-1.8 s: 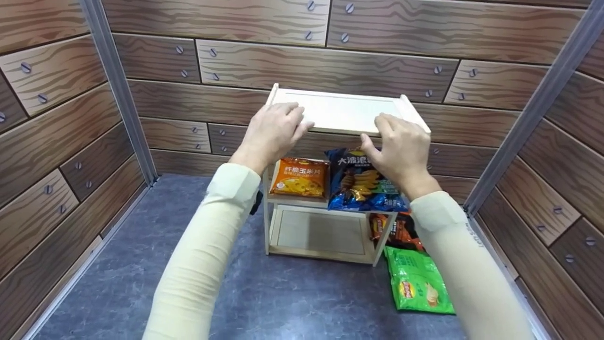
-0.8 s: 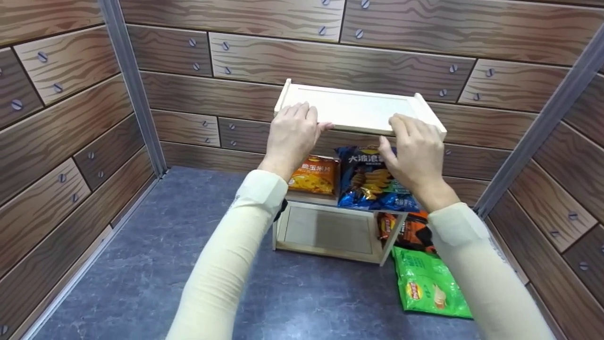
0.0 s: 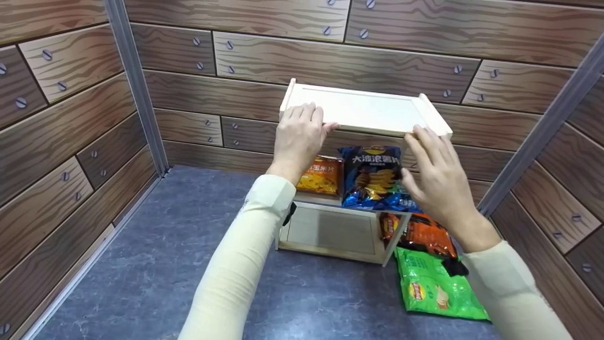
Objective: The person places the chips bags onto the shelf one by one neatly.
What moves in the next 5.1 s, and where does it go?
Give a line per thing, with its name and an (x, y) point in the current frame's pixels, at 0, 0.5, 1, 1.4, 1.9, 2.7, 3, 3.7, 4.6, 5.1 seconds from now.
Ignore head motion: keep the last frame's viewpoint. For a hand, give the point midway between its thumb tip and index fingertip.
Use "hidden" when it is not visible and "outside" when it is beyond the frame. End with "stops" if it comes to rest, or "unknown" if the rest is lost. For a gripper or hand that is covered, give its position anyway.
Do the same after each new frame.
green Lay's chips bag: (441, 284) (441, 284) (441, 284) (441, 284) (446, 285) (445, 292) (448, 295) (427, 277) (427, 291) (419, 305)
right hand: (412, 157) (440, 194) (440, 239) (409, 278) (410, 289) (419, 294) (424, 290) (446, 274) (462, 264) (452, 280)

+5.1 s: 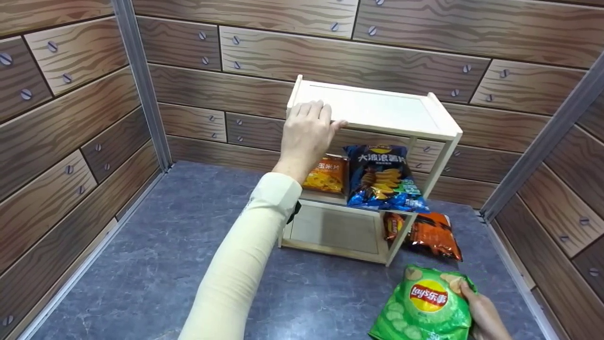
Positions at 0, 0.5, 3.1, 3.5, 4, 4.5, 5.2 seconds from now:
green Lay's chips bag: (425, 307) (425, 309) (423, 307) (419, 308) (389, 298) (358, 278) (334, 243)
right hand: (457, 281) (461, 288) (421, 324) (422, 322) (405, 306) (382, 284) (358, 247)

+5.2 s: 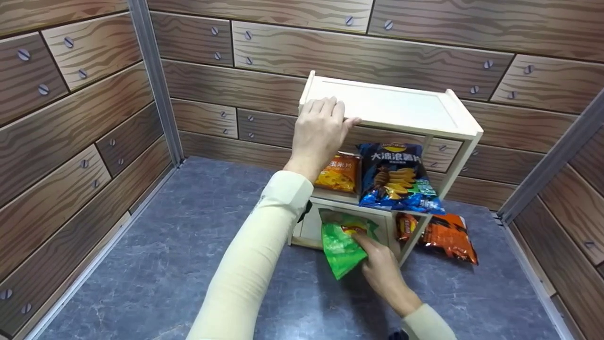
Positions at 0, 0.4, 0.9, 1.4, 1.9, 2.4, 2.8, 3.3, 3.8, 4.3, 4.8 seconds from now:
green Lay's chips bag: (344, 243) (333, 225) (321, 217) (317, 219) (319, 226) stops
right hand: (369, 248) (353, 233) (339, 227) (329, 230) (324, 242) (323, 240) (338, 244) (363, 264) (404, 280) (422, 258) (427, 235)

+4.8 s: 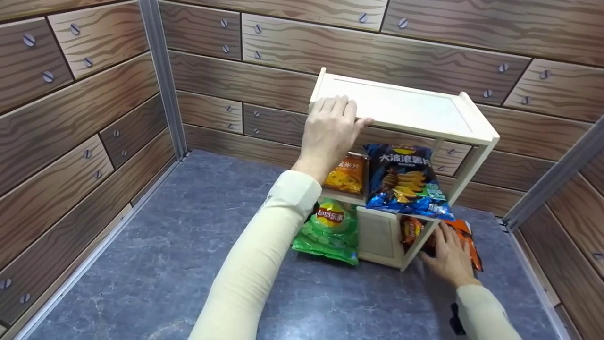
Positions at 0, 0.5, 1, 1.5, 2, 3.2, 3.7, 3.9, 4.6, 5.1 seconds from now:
orange and black chips bag: (440, 239) (440, 240) (443, 243) (448, 253) (453, 263) (446, 275) (450, 284) (452, 289) (447, 296) (446, 295)
right hand: (432, 240) (438, 248) (442, 252) (440, 261) (440, 263) (457, 259) unknown

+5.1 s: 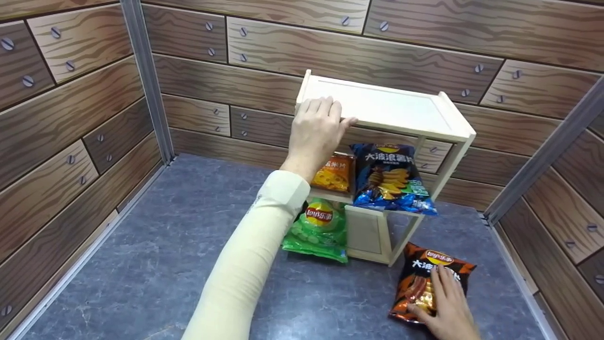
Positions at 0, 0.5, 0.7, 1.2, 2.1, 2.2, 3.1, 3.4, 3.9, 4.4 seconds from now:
orange and black chips bag: (431, 287) (432, 286) (434, 287) (434, 287) (434, 282) (433, 285) (427, 299) (412, 297) (393, 269) (370, 239)
right hand: (426, 285) (424, 296) (421, 296) (425, 300) (442, 295) (442, 295) (442, 296) (430, 287) (410, 265) (388, 242)

